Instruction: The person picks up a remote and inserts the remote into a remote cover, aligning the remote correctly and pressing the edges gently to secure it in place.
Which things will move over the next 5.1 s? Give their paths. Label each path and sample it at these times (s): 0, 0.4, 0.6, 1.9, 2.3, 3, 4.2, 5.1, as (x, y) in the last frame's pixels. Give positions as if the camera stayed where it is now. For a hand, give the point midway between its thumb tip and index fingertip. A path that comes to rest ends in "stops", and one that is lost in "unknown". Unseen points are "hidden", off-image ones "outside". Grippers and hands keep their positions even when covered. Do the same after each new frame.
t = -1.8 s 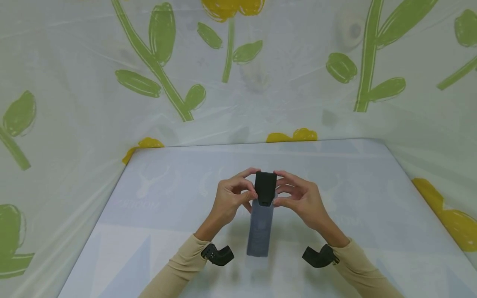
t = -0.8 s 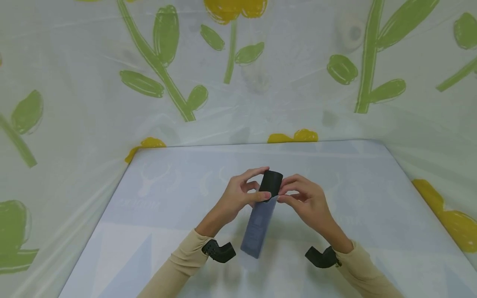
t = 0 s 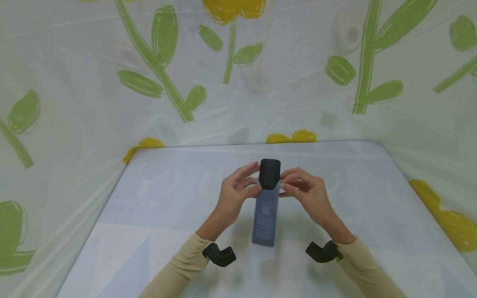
black remote control: (267, 202) (265, 198) (266, 200) (270, 209) (269, 206) (269, 206) (265, 206) (267, 212)
left hand: (259, 176) (258, 179) (258, 181) (259, 185) (258, 184) (262, 181) (259, 194) (260, 193)
right hand: (281, 186) (277, 177) (276, 175) (271, 182) (276, 196) (275, 201) (278, 183) (278, 185)

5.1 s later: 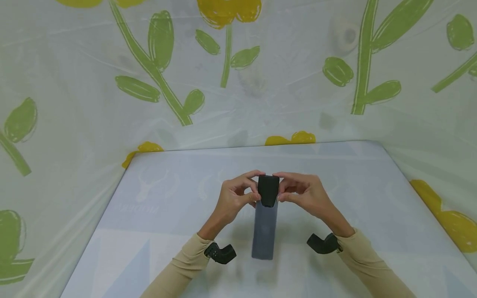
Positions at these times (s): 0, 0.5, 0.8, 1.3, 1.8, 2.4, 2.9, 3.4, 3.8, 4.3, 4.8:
black remote control: (265, 216) (270, 200) (266, 202) (268, 198) (269, 204) (269, 210) (271, 216) (264, 231) (274, 217) (272, 215) (279, 226)
translucent remote cover: (264, 230) (268, 215) (268, 210) (267, 208) (268, 214) (270, 220) (272, 226) (263, 239) (276, 227) (272, 225) (281, 235)
left hand: (258, 196) (269, 193) (262, 187) (262, 186) (259, 188) (262, 174) (270, 180) (271, 195) (260, 179) (259, 193) (267, 203)
right hand: (276, 188) (277, 178) (275, 177) (272, 181) (276, 190) (279, 195) (278, 206) (275, 212) (279, 196) (277, 182) (276, 187)

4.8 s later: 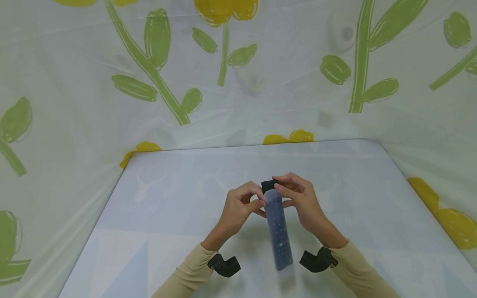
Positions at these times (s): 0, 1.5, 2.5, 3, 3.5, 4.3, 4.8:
black remote control: (277, 224) (273, 219) (278, 209) (281, 207) (277, 207) (265, 217) (267, 223)
translucent remote cover: (279, 234) (274, 228) (281, 219) (283, 220) (279, 222) (265, 234) (267, 237)
right hand: (273, 186) (276, 184) (274, 182) (280, 177) (279, 174) (277, 203) (277, 204)

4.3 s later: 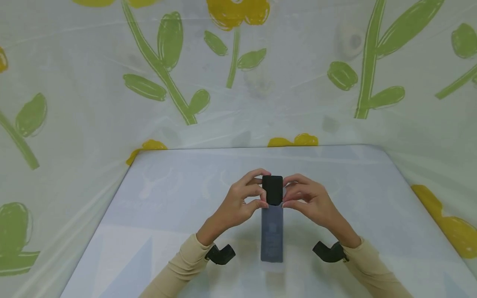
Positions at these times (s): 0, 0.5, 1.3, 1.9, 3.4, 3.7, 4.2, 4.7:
black remote control: (272, 218) (274, 224) (271, 219) (271, 226) (275, 220) (274, 218) (268, 219) (269, 208)
translucent remote cover: (272, 234) (274, 237) (269, 232) (270, 240) (278, 235) (277, 234) (269, 234) (271, 222)
left hand: (265, 205) (267, 207) (270, 189) (277, 197) (261, 204) (262, 202) (258, 194) (256, 189)
right hand: (284, 205) (284, 206) (283, 203) (282, 205) (273, 187) (271, 188) (267, 191) (275, 181)

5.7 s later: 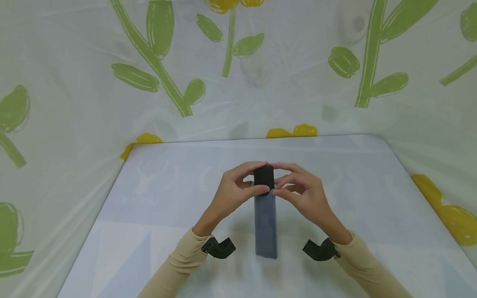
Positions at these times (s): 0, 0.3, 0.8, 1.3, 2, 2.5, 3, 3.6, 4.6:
black remote control: (265, 210) (268, 216) (275, 204) (273, 212) (268, 221) (266, 221) (258, 210) (256, 210) (264, 207)
translucent remote cover: (266, 226) (268, 231) (277, 219) (275, 228) (268, 235) (264, 236) (252, 224) (252, 225) (262, 222)
left hand: (266, 178) (269, 185) (260, 174) (256, 192) (259, 197) (258, 192) (259, 188) (262, 182) (261, 177)
right hand: (275, 192) (277, 193) (282, 182) (276, 182) (269, 189) (272, 188) (278, 194) (271, 205) (276, 195)

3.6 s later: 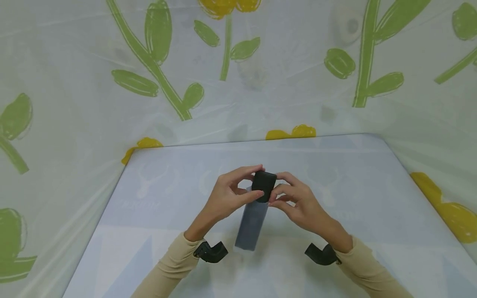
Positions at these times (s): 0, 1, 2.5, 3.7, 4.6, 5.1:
black remote control: (255, 210) (262, 208) (264, 213) (263, 226) (266, 220) (268, 232)
translucent remote cover: (250, 225) (261, 222) (263, 219) (261, 230) (266, 226) (268, 236)
left hand: (260, 182) (259, 178) (261, 183) (268, 189) (259, 194) (261, 195)
right hand: (270, 205) (274, 196) (271, 191) (279, 195) (273, 190) (279, 196)

